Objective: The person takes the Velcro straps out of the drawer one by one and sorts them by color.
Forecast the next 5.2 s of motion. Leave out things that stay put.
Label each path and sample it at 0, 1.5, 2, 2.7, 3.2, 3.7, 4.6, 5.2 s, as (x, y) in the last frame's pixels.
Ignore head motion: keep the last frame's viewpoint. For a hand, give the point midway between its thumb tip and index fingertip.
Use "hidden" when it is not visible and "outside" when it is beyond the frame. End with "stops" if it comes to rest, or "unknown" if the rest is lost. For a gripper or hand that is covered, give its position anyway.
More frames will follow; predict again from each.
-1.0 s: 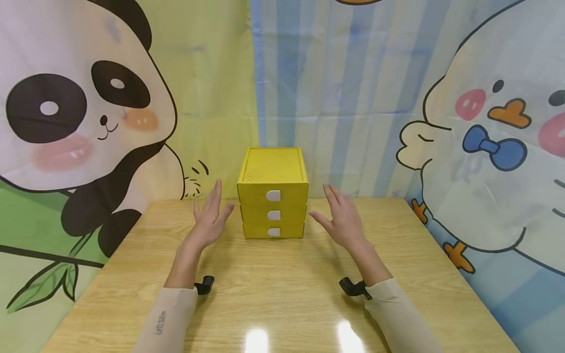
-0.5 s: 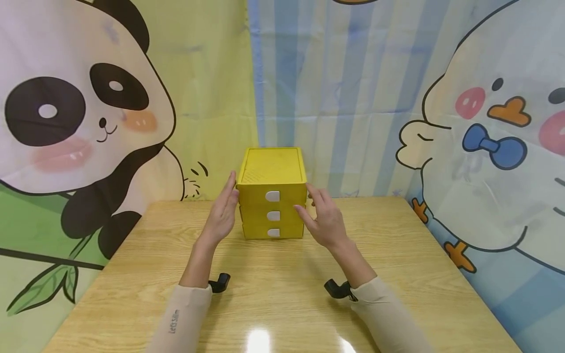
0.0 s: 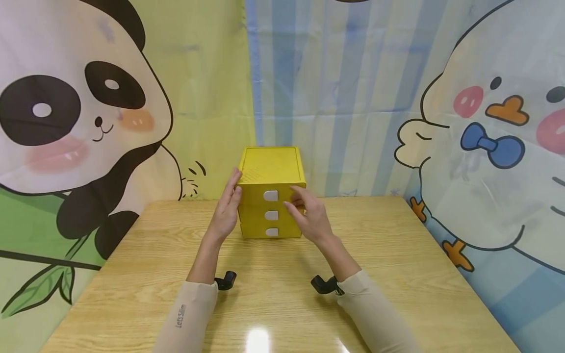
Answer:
yellow drawer with white handle: (270, 193) (269, 196) (269, 199) (269, 204) (269, 208) (269, 211) (268, 219) (270, 219)
right hand: (284, 196) (269, 197) (270, 202) (271, 208) (271, 211) (272, 218) (272, 229) (272, 220)

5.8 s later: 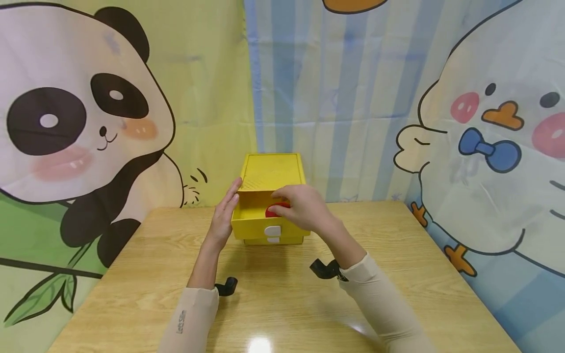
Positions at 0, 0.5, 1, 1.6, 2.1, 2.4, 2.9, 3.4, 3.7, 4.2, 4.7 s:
red Velcro strap roll: (277, 209) (275, 210) (273, 210) (274, 208) (274, 206) (274, 205) (281, 192) (290, 185) (299, 178) (315, 179) (323, 184)
right hand: (268, 206) (274, 216) (274, 216) (274, 216) (274, 215) (273, 214) (276, 202) (284, 189) (294, 181) (308, 179) (315, 184)

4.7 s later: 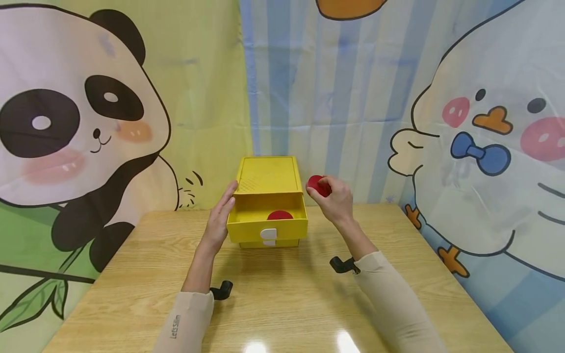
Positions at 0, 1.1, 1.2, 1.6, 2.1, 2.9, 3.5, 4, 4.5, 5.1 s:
red Velcro strap roll: (319, 186) (316, 211) (315, 214) (314, 218) (314, 222) (317, 228) stops
right hand: (311, 186) (311, 216) (310, 219) (309, 225) (309, 228) (310, 199) (309, 182) (295, 184) (284, 191) (274, 207)

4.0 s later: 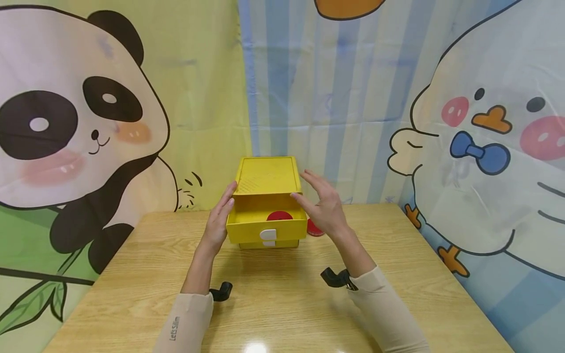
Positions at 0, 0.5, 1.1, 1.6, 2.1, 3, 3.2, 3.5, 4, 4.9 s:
red Velcro strap roll: (280, 217) (280, 217) (280, 217) (280, 217) (280, 217) (274, 215) (275, 215) (275, 216) (273, 213) (283, 195)
right hand: (294, 185) (283, 192) (273, 207) (272, 208) (269, 213) (271, 221) (273, 222) (275, 221) (274, 218) (279, 198)

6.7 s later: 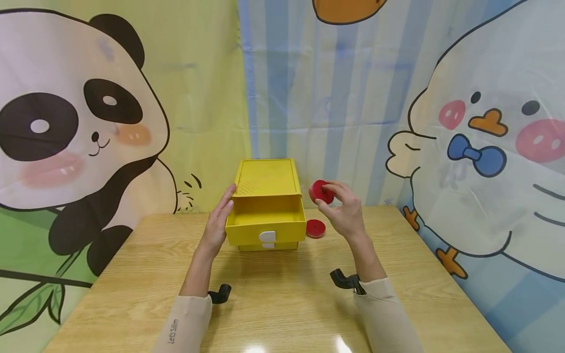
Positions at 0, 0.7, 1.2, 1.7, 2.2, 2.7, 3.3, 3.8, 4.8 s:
red Velcro strap roll: (321, 193) (328, 201) (333, 212) (336, 218) (337, 221) (337, 223) (336, 225) (341, 225) (341, 225)
right hand: (317, 195) (323, 203) (328, 213) (332, 220) (332, 223) (332, 225) (332, 227) (331, 215) (304, 195)

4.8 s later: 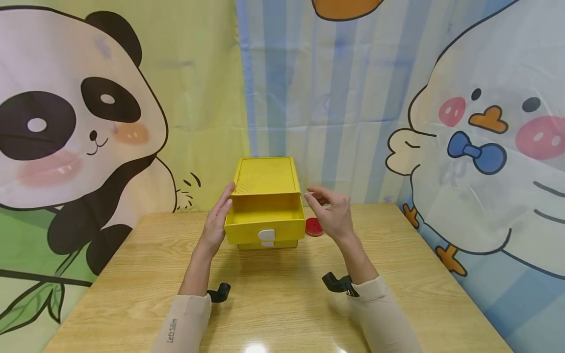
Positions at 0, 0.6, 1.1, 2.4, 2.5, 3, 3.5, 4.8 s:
right hand: (303, 194) (291, 201) (285, 205) (266, 237) (266, 238) (267, 236) (266, 229) (266, 219)

